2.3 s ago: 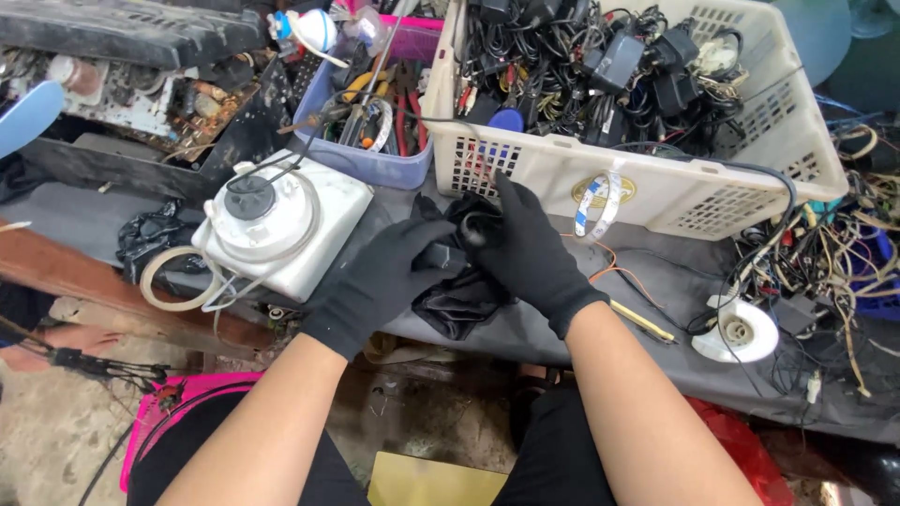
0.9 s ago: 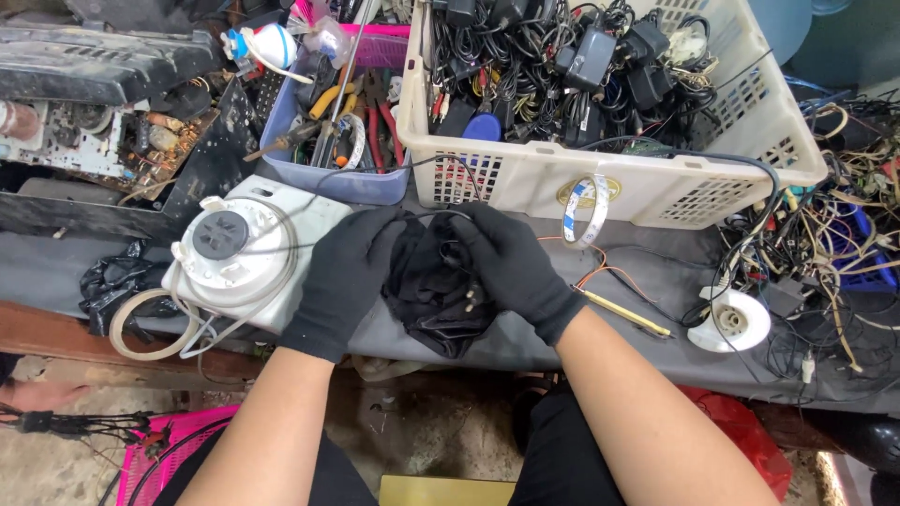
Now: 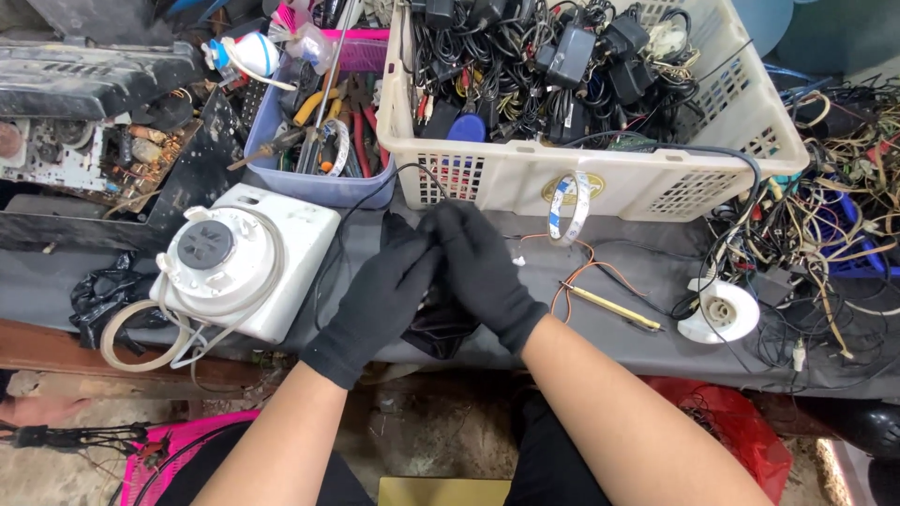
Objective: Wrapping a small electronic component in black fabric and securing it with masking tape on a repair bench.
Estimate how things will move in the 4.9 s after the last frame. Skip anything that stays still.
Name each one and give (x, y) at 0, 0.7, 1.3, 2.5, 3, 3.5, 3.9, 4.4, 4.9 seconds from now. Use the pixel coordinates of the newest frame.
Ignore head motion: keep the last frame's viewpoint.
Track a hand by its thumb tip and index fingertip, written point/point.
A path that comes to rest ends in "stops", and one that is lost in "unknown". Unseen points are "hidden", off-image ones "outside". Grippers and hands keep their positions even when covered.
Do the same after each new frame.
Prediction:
black power adapter with cable: (435, 288) (467, 330) (466, 300) (479, 287) (477, 341) (454, 302) (449, 303) (441, 303) (478, 285)
left hand: (433, 253)/(443, 243) (424, 269)/(413, 253) (408, 242)/(409, 238) (416, 266)/(419, 256) (416, 265)/(416, 238) (432, 250)/(428, 226) (436, 244)/(437, 223) (446, 262)/(453, 243) (423, 272)/(431, 265)
right hand: (438, 211)/(427, 211) (417, 255)/(419, 264) (438, 213)/(431, 227) (481, 192)/(465, 217) (400, 276)/(420, 286) (446, 207)/(443, 231) (438, 212)/(439, 228) (435, 219)/(423, 225) (500, 179)/(475, 214)

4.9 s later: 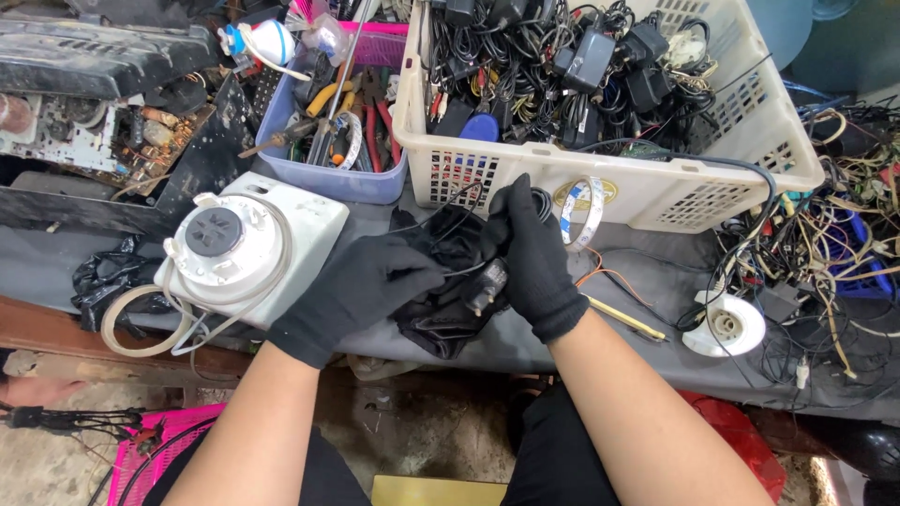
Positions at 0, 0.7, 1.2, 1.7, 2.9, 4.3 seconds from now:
black power adapter with cable: (487, 282) (493, 333) (470, 300) (480, 307) (480, 284) (481, 321)
left hand: (431, 266)/(439, 259) (432, 266)/(431, 228) (439, 248)/(447, 239) (430, 228)/(432, 200) (458, 257)/(449, 243) (401, 209)/(401, 194)
right hand: (515, 175)/(486, 210) (397, 269)/(405, 280) (450, 201)/(449, 238) (447, 217)/(444, 235) (527, 177)/(490, 195) (437, 217)/(433, 242)

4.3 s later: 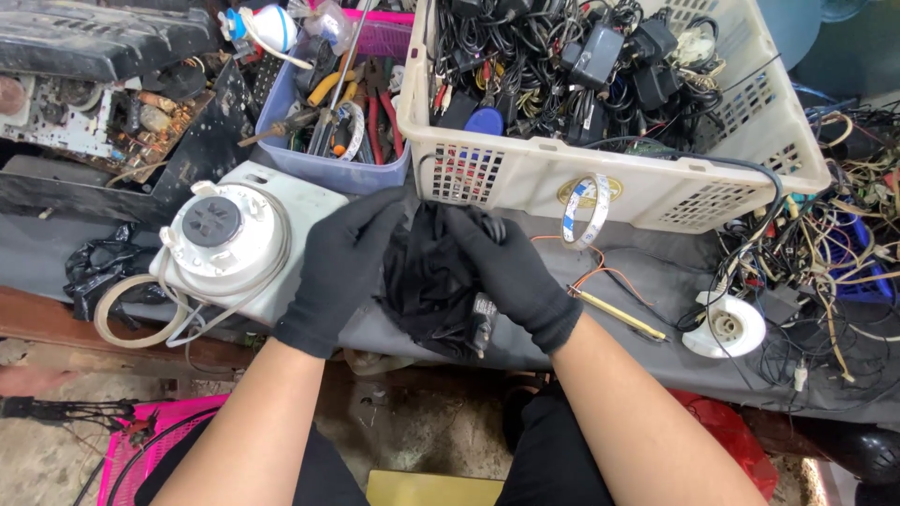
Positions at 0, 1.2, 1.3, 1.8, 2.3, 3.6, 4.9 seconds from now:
black power adapter with cable: (484, 316) (477, 295) (481, 297) (494, 293) (499, 330) (456, 302) (500, 342)
left hand: (404, 202)/(404, 186) (474, 276)/(477, 221) (477, 270)/(485, 225) (441, 261)/(433, 253) (453, 281)/(440, 245) (456, 253)/(461, 242) (456, 255)/(453, 257)
right hand: (441, 211)/(436, 236) (499, 182)/(477, 209) (519, 175)/(489, 213) (509, 165)/(502, 217) (426, 223)/(434, 251) (431, 208)/(434, 212) (419, 302)/(409, 274)

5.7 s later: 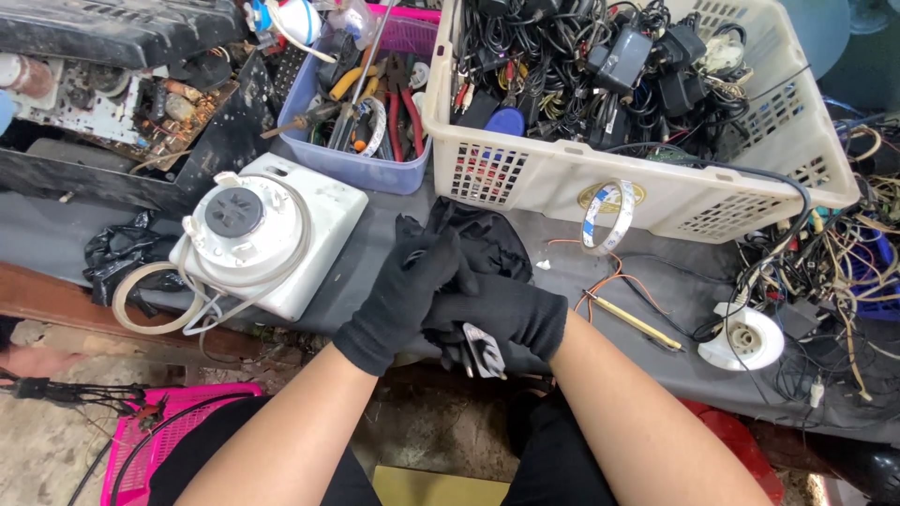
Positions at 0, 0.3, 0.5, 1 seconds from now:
black power adapter with cable: (481, 349) (425, 278) (412, 279) (420, 281)
left hand: (453, 222)/(475, 278) (404, 196)/(435, 254) (379, 202)/(431, 233) (397, 207)/(452, 228)
right hand: (411, 299)/(402, 286) (402, 293)/(410, 257) (407, 279)/(399, 227) (416, 281)/(405, 242)

